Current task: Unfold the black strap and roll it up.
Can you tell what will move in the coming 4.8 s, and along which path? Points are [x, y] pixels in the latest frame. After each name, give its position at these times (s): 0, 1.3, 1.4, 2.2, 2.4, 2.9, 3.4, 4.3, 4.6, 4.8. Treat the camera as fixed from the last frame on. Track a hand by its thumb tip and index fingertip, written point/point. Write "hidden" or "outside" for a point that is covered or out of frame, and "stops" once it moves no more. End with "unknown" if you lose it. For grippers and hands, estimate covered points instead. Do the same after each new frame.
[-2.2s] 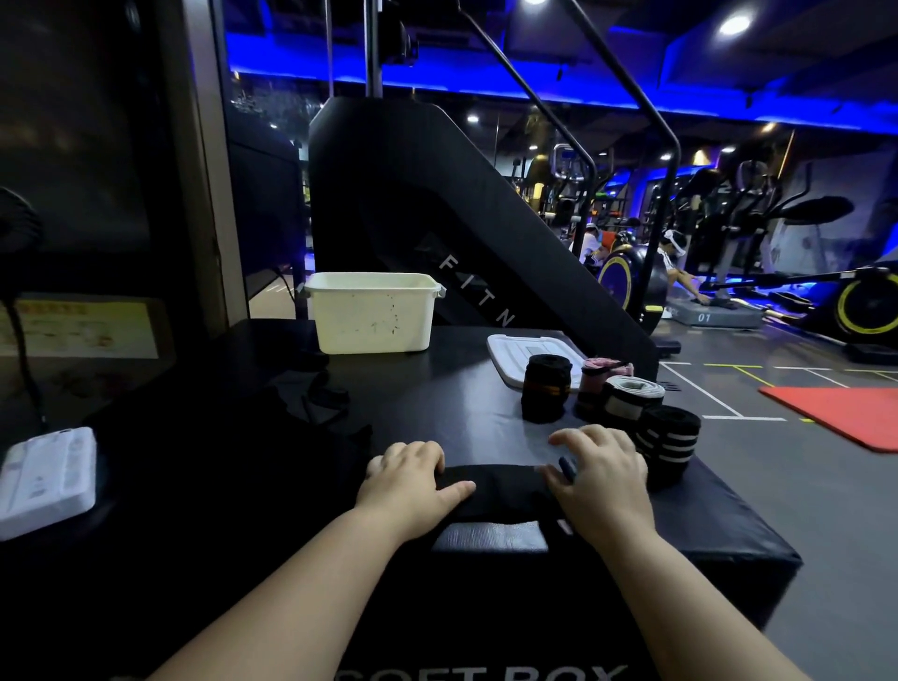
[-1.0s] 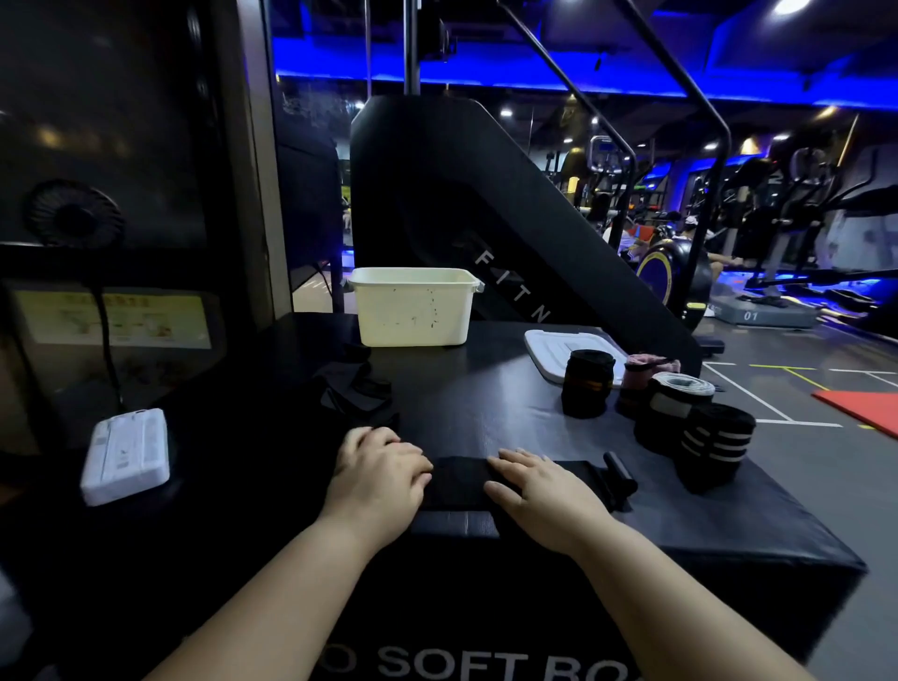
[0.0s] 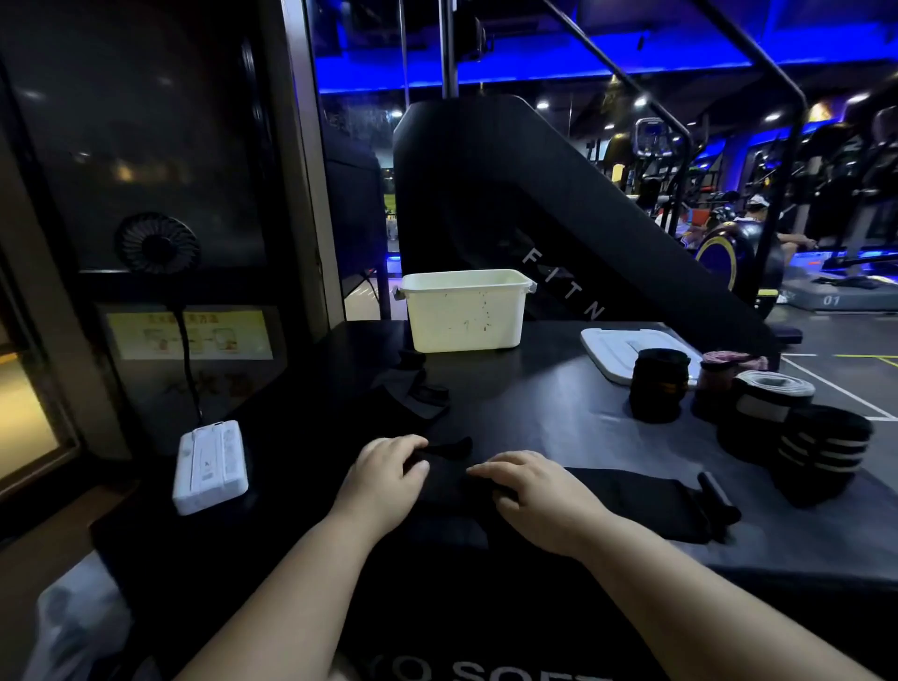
black wrist strap: [526, 493] [516, 487] [512, 487] [516, 488] [516, 490] [515, 490] [483, 496] [496, 492] [522, 487] [522, 487]
left hand: [425, 456]/[423, 431] [387, 463]/[380, 458] [388, 460]/[380, 456] [385, 456]/[372, 425] [392, 448]/[376, 439] [358, 456]/[342, 424] [444, 475]/[435, 445] [440, 463]/[428, 448] [424, 423]/[416, 391] [403, 428]/[411, 397]
right hand: [493, 489]/[462, 462] [429, 489]/[412, 467] [425, 488]/[412, 460] [418, 475]/[414, 448] [420, 472]/[415, 442] [419, 487]/[410, 468] [475, 489]/[476, 455] [504, 485]/[493, 456] [517, 456]/[510, 457] [525, 447]/[514, 453]

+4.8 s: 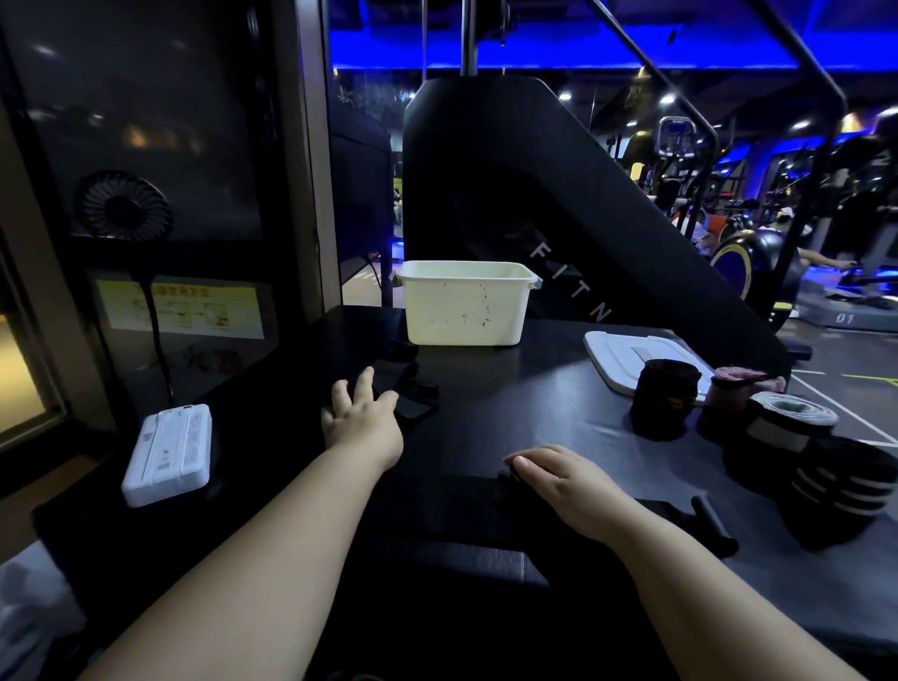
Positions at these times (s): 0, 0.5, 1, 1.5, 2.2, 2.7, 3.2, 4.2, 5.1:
black wrist strap: [400, 389] [395, 389] [503, 427] [522, 440] [554, 440] [539, 434] [542, 437] [540, 449] [512, 439]
left hand: [384, 426]/[396, 393] [381, 420]/[386, 402] [520, 440]/[525, 431] [517, 427]/[467, 403] [525, 440]/[540, 421] [512, 406]/[506, 393] [527, 413]/[497, 416] [532, 434]/[491, 400] [454, 400]/[454, 356]
right hand: [513, 459]/[501, 463] [521, 453]/[510, 455] [549, 417]/[557, 410] [570, 432]/[573, 439] [587, 414]/[598, 401] [571, 437]/[577, 444] [560, 447]/[565, 430] [573, 443]/[586, 427] [580, 437]/[603, 426]

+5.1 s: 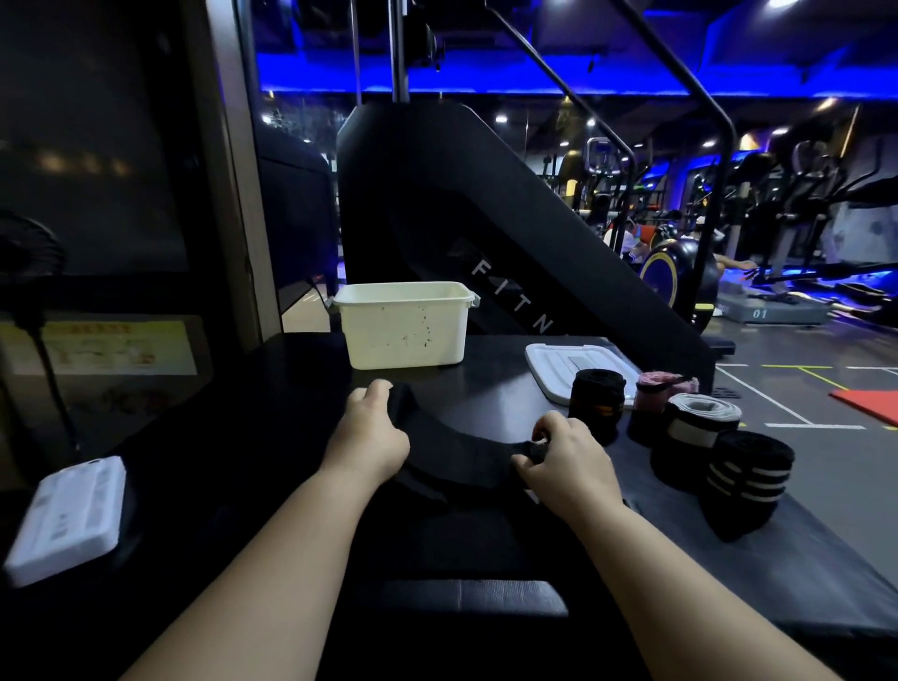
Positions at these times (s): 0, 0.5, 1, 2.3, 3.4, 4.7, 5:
black wrist strap: [452, 461] [439, 508] [472, 527] [461, 528] [462, 531] [452, 534] [453, 534]
left hand: [388, 427]/[387, 382] [403, 485]/[374, 442] [477, 506]/[489, 464] [601, 569]/[590, 509] [604, 569]/[608, 520] stops
right hand: [515, 453]/[536, 440] [547, 493]/[549, 462] [564, 526]/[576, 495] [610, 561]/[610, 499] [637, 554]/[612, 464] [592, 509]/[595, 497] [608, 528]/[609, 494]

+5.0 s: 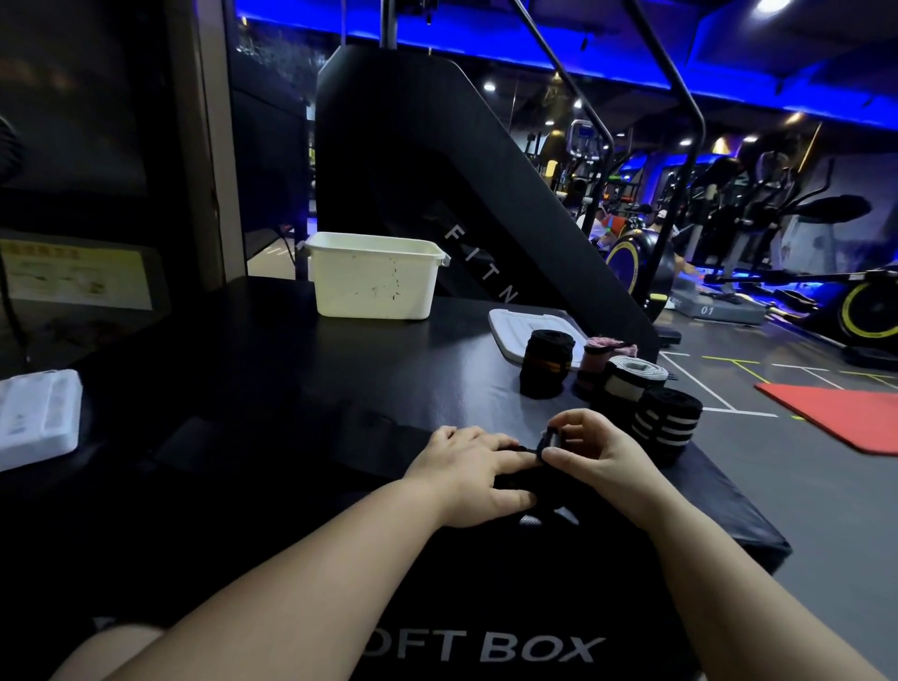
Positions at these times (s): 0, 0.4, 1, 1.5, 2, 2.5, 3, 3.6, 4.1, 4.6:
black wrist strap: [407, 456] [409, 455] [405, 455] [404, 453] [402, 453] [404, 452] [407, 452] [415, 454] [422, 455] [432, 454]
left hand: [535, 487]/[540, 447] [533, 488]/[540, 450] [535, 489]/[539, 439] [535, 487]/[538, 442] [537, 490]/[527, 428] [539, 491]/[524, 437] [541, 489]/[524, 442] [559, 487]/[537, 450] [569, 482]/[551, 446] [571, 487]/[557, 443]
right hand: [543, 456]/[547, 429] [528, 444]/[538, 419] [552, 441]/[544, 409] [547, 446]/[536, 420] [560, 452]/[536, 436] [574, 463]/[550, 432] [570, 476]/[560, 426] [596, 475]/[561, 435] [578, 468]/[566, 432] [590, 459]/[580, 424]

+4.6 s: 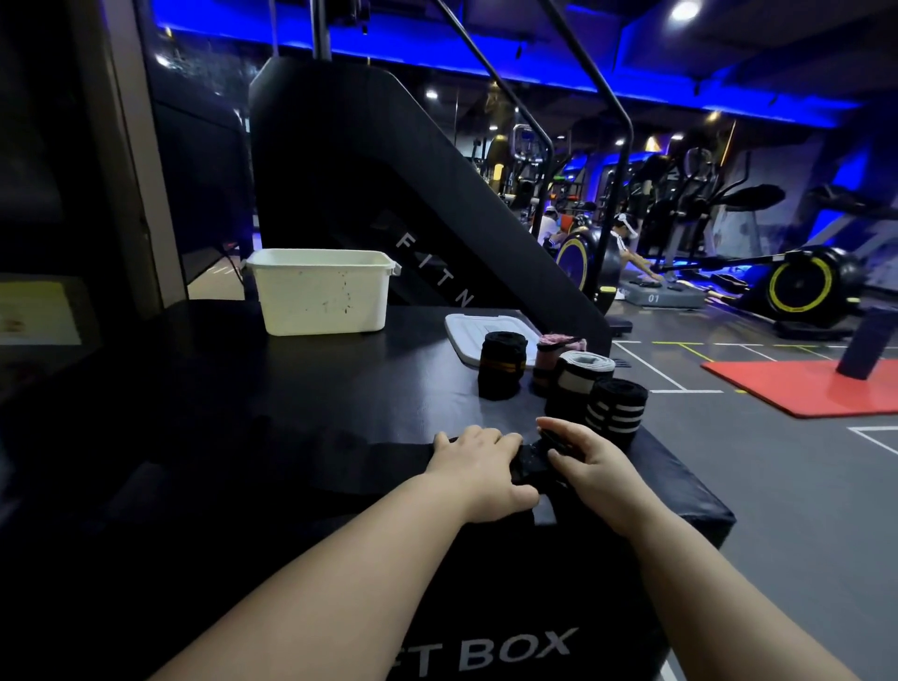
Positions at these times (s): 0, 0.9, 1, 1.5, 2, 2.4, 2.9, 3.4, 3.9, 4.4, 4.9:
black wrist strap: [393, 468] [383, 468] [382, 469] [389, 467] [388, 466] [388, 464] [370, 463] [389, 472] [406, 474] [413, 472] [397, 472]
left hand: [531, 484]/[516, 442] [528, 488]/[502, 442] [528, 485]/[501, 443] [524, 482]/[509, 427] [528, 483]/[509, 430] [526, 491]/[489, 416] [498, 493]/[467, 452] [465, 492]/[456, 439] [449, 490]/[437, 437] [438, 490]/[421, 437] [418, 490]/[393, 434]
right hand: [547, 455]/[535, 422] [537, 452]/[542, 431] [529, 451]/[544, 429] [547, 448]/[544, 431] [535, 443]/[531, 427] [509, 465]/[506, 438] [490, 459]/[499, 433] [510, 455]/[509, 434] [524, 446]/[513, 405] [448, 457]/[441, 433] [409, 467]/[413, 435]

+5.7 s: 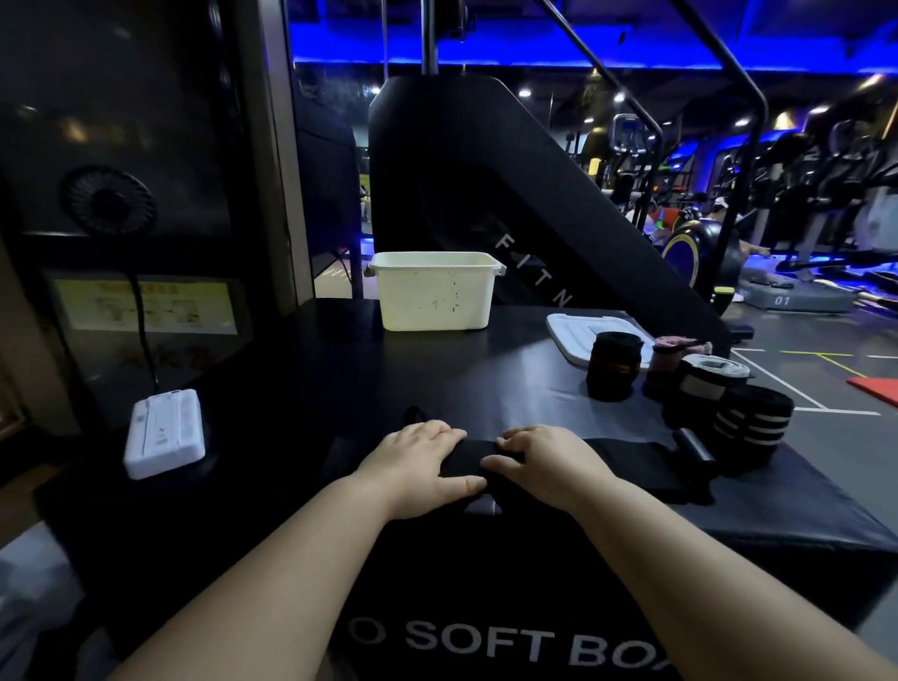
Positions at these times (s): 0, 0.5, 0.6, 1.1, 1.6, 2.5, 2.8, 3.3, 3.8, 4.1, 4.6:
black wrist strap: [484, 462] [480, 462] [476, 463] [482, 464] [486, 462] [486, 465] [478, 464] [462, 467] [454, 467] [445, 460] [453, 460]
left hand: [485, 474]/[466, 423] [443, 466]/[438, 421] [437, 466]/[421, 422] [401, 451]/[395, 435] [408, 444]/[393, 436] [388, 439]/[373, 433] [386, 445]/[357, 430] [360, 445]/[335, 422] [376, 451]/[347, 416] [367, 428]/[349, 391] [424, 481]/[420, 431]
right hand: [482, 454]/[491, 442] [460, 455]/[470, 449] [449, 457]/[472, 455] [432, 454]/[437, 448] [430, 463]/[442, 455] [415, 454]/[448, 457] [401, 463]/[449, 450] [398, 465]/[445, 445] [424, 445]/[432, 436] [435, 448]/[446, 434] [439, 445]/[472, 431]

